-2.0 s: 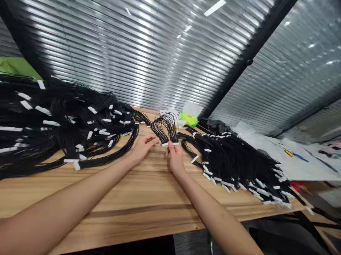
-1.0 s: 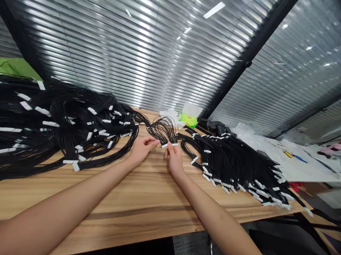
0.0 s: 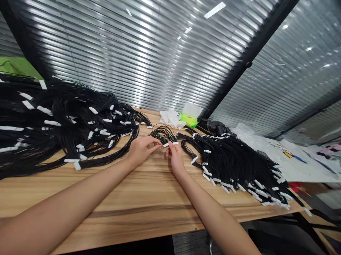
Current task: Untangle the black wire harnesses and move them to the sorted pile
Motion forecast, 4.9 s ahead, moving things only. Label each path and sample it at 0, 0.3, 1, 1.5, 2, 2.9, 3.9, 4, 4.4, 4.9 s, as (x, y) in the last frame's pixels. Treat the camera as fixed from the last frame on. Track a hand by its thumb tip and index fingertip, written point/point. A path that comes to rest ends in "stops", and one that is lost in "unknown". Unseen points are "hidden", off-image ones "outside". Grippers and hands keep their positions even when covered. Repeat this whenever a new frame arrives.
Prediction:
black wire harness with white connectors: (165, 135) (165, 136) (164, 136) (167, 135) (172, 127) (159, 130) (155, 133) (158, 132) (172, 128) (158, 133)
left hand: (161, 144)/(160, 145) (161, 145)/(161, 146) (161, 146)/(161, 147) (161, 145)/(154, 150) (155, 142)/(157, 142) (159, 147)/(159, 149) (151, 134)/(153, 132) (153, 137)/(155, 137) (159, 141)/(158, 138) (161, 144)/(160, 149)
right hand: (170, 140)/(165, 148) (169, 141)/(165, 148) (169, 141)/(166, 149) (174, 139)/(170, 144) (178, 139)/(176, 148) (171, 143)/(166, 144) (165, 145)/(161, 150) (168, 143)/(163, 150) (178, 139)/(175, 149) (169, 142)/(166, 149)

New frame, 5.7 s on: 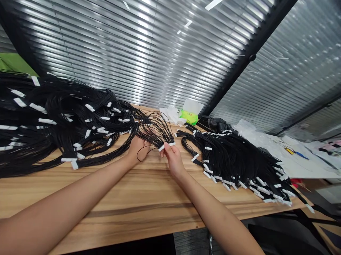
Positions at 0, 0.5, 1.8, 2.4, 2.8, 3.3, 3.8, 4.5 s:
black wire harness with white connectors: (157, 130) (156, 132) (178, 126) (162, 128) (162, 127) (168, 126) (167, 125) (166, 127)
left hand: (152, 136)/(154, 133) (162, 143)/(161, 141) (157, 136)/(158, 141) (163, 141)/(160, 142) (161, 140)/(158, 141) (154, 134)/(153, 138) (156, 136)/(155, 138) (154, 137)/(152, 139)
right hand: (166, 142)/(163, 153) (165, 145)/(164, 159) (182, 140)/(177, 152) (166, 141)/(161, 153) (163, 144)/(160, 154) (169, 141)/(163, 152) (167, 142)/(164, 154) (165, 142)/(161, 153)

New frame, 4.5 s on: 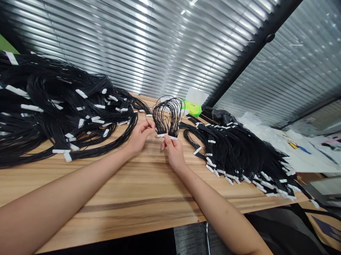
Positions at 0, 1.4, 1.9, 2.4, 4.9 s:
black wire harness with white connectors: (167, 118) (165, 117) (165, 118) (167, 116) (160, 121)
left hand: (154, 128)/(152, 130) (156, 124)/(156, 119) (153, 122)/(153, 125) unknown
right hand: (166, 134)/(162, 145) (172, 135)/(163, 141) (171, 137)/(161, 143) (174, 132)/(167, 138) (167, 138)/(159, 147)

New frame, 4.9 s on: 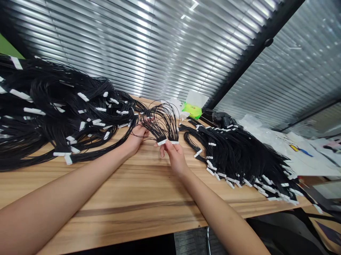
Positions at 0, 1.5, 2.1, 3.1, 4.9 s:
black wire harness with white connectors: (161, 124) (171, 125) (173, 122) (178, 119) (158, 128)
left hand: (153, 122)/(154, 121) (161, 134)/(161, 135) (159, 133)/(153, 138) (160, 134)/(161, 136) (151, 125)/(154, 127)
right hand: (167, 140)/(159, 149) (174, 134)/(169, 147) (185, 129)/(181, 132) (185, 130)/(180, 130) (164, 141)/(157, 148)

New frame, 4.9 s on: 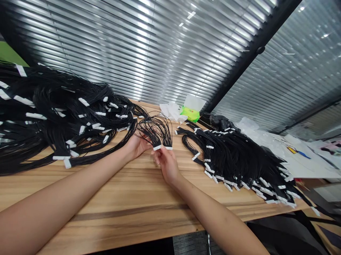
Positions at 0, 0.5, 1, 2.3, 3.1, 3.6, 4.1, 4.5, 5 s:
black wire harness with white connectors: (157, 132) (151, 135) (152, 133) (154, 132) (156, 130) (172, 126) (170, 126) (170, 126) (168, 129)
left hand: (150, 129)/(153, 130) (147, 128)/(147, 129) (146, 125)/(150, 129) (158, 137)/(156, 146) unknown
right hand: (162, 145)/(155, 151) (159, 148)/(151, 157) (159, 147)/(153, 157) (162, 145)/(155, 153) (161, 146)/(153, 156) (173, 138)/(166, 143) (171, 139)/(164, 145) (171, 140)/(164, 145) (172, 139)/(166, 147)

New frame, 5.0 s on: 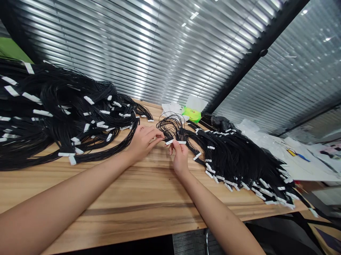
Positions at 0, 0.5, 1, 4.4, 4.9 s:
black wire harness with white connectors: (171, 128) (169, 126) (169, 127) (155, 130) (155, 130)
right hand: (175, 139)/(168, 146) (174, 139)/(169, 151) (174, 139)/(172, 153) (165, 142)/(159, 149) (163, 142)/(157, 150)

